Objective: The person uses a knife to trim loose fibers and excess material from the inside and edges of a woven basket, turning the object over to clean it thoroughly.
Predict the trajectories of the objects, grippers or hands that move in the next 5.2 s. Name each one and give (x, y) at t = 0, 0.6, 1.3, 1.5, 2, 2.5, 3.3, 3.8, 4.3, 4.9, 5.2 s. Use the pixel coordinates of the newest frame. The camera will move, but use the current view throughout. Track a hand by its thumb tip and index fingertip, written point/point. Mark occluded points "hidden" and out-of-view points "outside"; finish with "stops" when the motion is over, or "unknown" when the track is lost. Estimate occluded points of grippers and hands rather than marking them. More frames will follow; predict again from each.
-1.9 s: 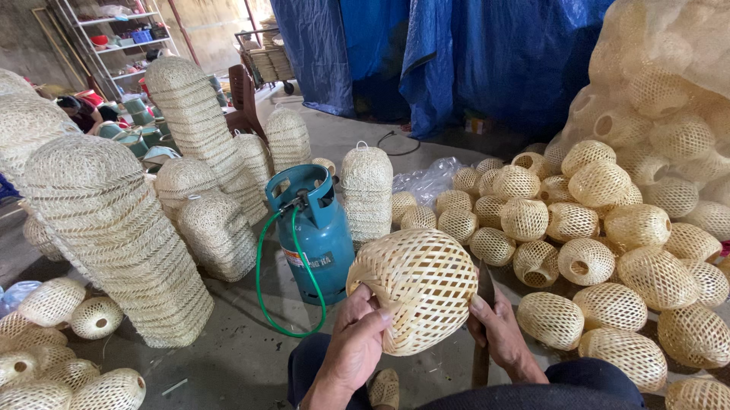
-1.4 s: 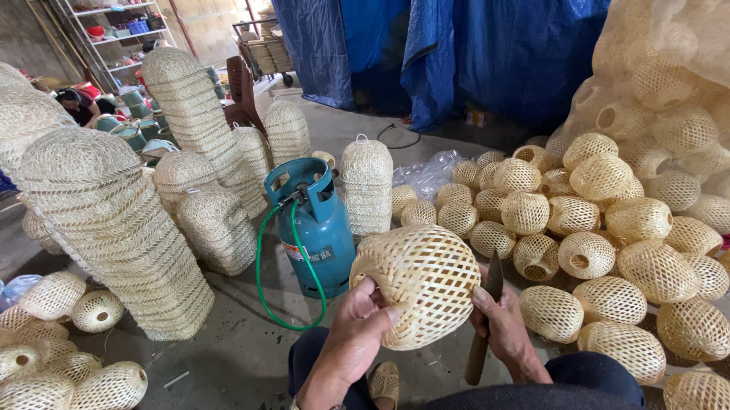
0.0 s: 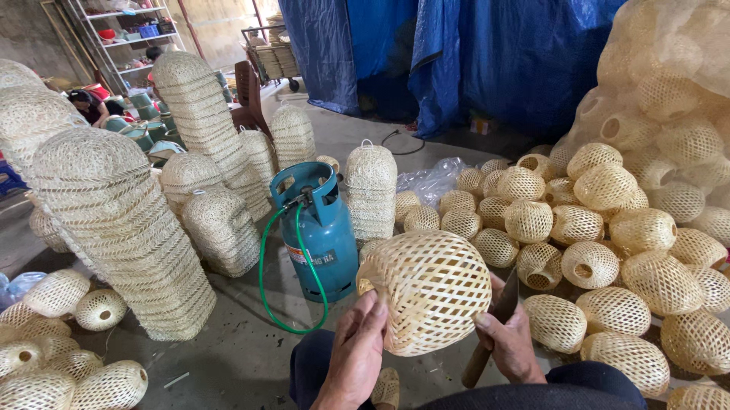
woven bamboo lantern basket: (424, 292) (423, 290) (412, 281) (412, 279) (404, 280) (404, 280) (420, 284) (427, 286) (430, 284) (429, 275) (427, 272)
wooden-handled knife: (493, 326) (493, 327) (491, 329) (472, 326) (466, 321) (459, 329) (504, 315) (504, 315) (506, 314) (495, 328) (481, 330)
left hand: (378, 306)/(397, 288) (393, 310)/(397, 296) (397, 305)/(402, 292) (402, 308)/(408, 295) (398, 310)/(403, 298) (398, 309)/(403, 297) (375, 291)/(387, 279) (399, 304)/(403, 279) (404, 307)/(408, 276) (419, 312)/(414, 278) (422, 318)/(418, 283)
right hand: (475, 316)/(479, 274) (469, 322)/(479, 275) (454, 327)/(456, 307) (434, 334)/(436, 303) (428, 333)/(432, 304) (428, 338)/(421, 309) (483, 289)/(485, 267) (485, 293)/(484, 268) (490, 286)/(484, 267) (458, 329)/(463, 308) (447, 332)/(454, 310)

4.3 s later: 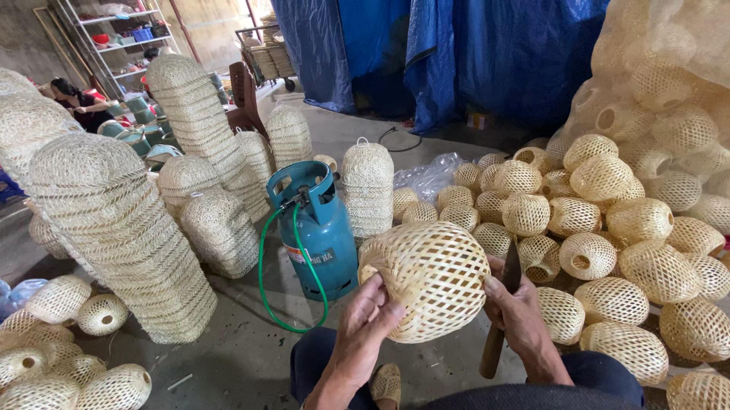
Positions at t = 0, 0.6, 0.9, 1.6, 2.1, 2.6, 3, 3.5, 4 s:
woven bamboo lantern basket: (424, 280) (422, 271) (421, 267) (420, 265) (427, 276) (428, 274) (418, 272) stops
wooden-handled knife: (502, 307) (490, 321) (476, 324) (473, 323) (508, 309) (505, 311) (523, 299) (504, 302) (507, 305)
left hand: (398, 304)/(402, 272) (413, 308)/(408, 274) (415, 314)/(412, 279) (409, 307)/(403, 274) (387, 296)/(389, 269) (390, 298)/(390, 271) (381, 298)/(383, 270) (388, 313)/(390, 282) (386, 313)/(387, 282)
right hand: (485, 280)/(479, 261) (453, 323)/(457, 303) (442, 327)/(448, 305) (438, 326)/(443, 302) (484, 289)/(494, 258) (474, 299)/(492, 259) (482, 296)/(484, 271) (462, 310)/(470, 287) (465, 310)/(467, 287)

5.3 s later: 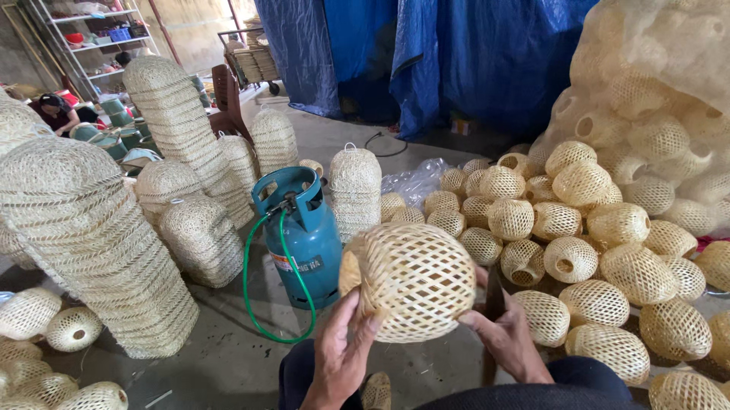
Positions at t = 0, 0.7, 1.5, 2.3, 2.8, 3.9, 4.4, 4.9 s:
woven bamboo lantern basket: (408, 282) (420, 284) (421, 278) (457, 278) (441, 261) (452, 275) (449, 278) (441, 272)
wooden-handled knife: (493, 319) (487, 316) (483, 310) (535, 314) (492, 317) (541, 313) (521, 327) (499, 313)
left hand: (376, 316)/(370, 287) (406, 310)/(408, 288) (408, 306)/(404, 287) (427, 311)/(431, 282) (438, 293)/(438, 266) (421, 304)/(425, 286) (421, 296)/(420, 276) (432, 296)/(432, 278)
right hand: (459, 315)/(477, 266) (446, 326)/(446, 298) (444, 321)/(445, 293) (505, 310)/(515, 273) (453, 319)/(459, 290) (513, 308)/(525, 282) (495, 314)/(509, 282) (461, 322)/(464, 291)

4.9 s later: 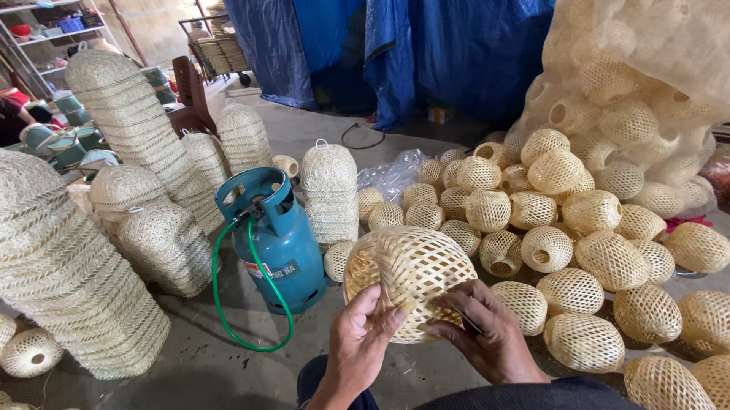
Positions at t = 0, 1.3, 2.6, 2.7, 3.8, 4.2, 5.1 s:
woven bamboo lantern basket: (411, 281) (401, 285) (399, 279) (395, 277) (378, 276) (381, 277) (347, 269)
wooden-handled knife: (471, 322) (468, 316) (486, 323) (503, 323) (447, 333) (437, 332) (491, 347)
left hand: (401, 310)/(402, 289) (372, 307)/(375, 284) (382, 321)/(381, 300) (372, 317)/(372, 299) (374, 313)/(376, 295) (371, 316)/(373, 298) (382, 314)/(379, 301)
right hand: (433, 333)/(435, 300) (428, 334)/(432, 295) (450, 308)/(460, 291) (486, 299)/(491, 282) (439, 332)/(445, 296) (422, 334)/(436, 286) (431, 335)/(415, 291)

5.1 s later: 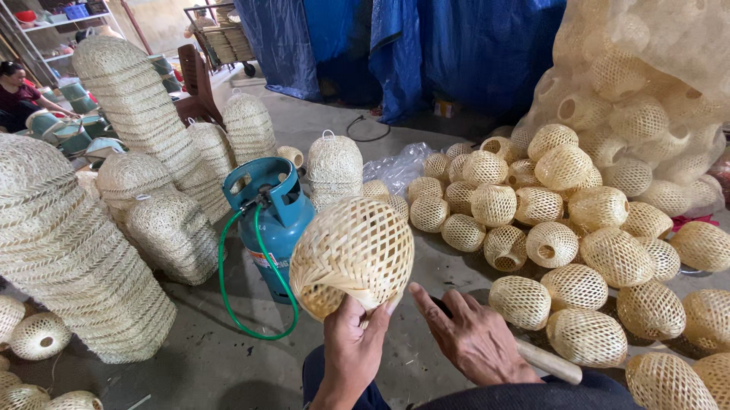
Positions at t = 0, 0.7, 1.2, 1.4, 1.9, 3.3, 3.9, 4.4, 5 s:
woven bamboo lantern basket: (352, 259) (372, 266) (364, 261) (364, 264) (358, 263) (383, 284) (382, 264) (372, 266) (364, 254)
wooden-handled knife: (496, 337) (430, 326) (420, 317) (433, 313) (423, 325) (507, 328) (460, 322) (528, 305) (420, 318)
left hand: (388, 303)/(384, 290) (371, 302)/(377, 287) (381, 307)/(378, 280) (380, 302)/(382, 285) (365, 291)/(368, 278) (349, 291)/(360, 276) (376, 287)/(379, 285) (352, 287)/(357, 268) (367, 294)/(368, 276)
right hand: (436, 325)/(420, 282) (421, 330)/(432, 277) (412, 323)/(409, 276) (419, 324)/(408, 283) (414, 319)/(408, 285) (444, 320)/(419, 284) (439, 308)/(435, 276) (514, 267)/(518, 248) (408, 321)/(423, 270)

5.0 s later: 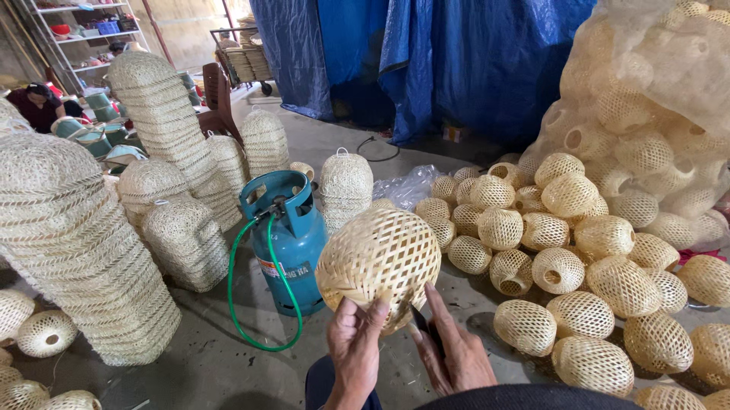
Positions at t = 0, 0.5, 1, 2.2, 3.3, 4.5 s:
woven bamboo lantern basket: (379, 266) (364, 264) (345, 271) (401, 290) (399, 286) (400, 294)
wooden-handled knife: (430, 333) (410, 324) (419, 349) (479, 322) (491, 338) (512, 338)
left hand: (381, 305)/(382, 288) (379, 309)/(378, 294) (356, 302)/(357, 281) (365, 308)/(374, 289) (355, 303)/(366, 284) (346, 297)/(359, 283)
right hand: (419, 335)/(435, 285) (406, 330)/(407, 286) (403, 337)/(403, 308) (442, 325)/(445, 296) (464, 302)/(462, 282) (515, 305)/(518, 282)

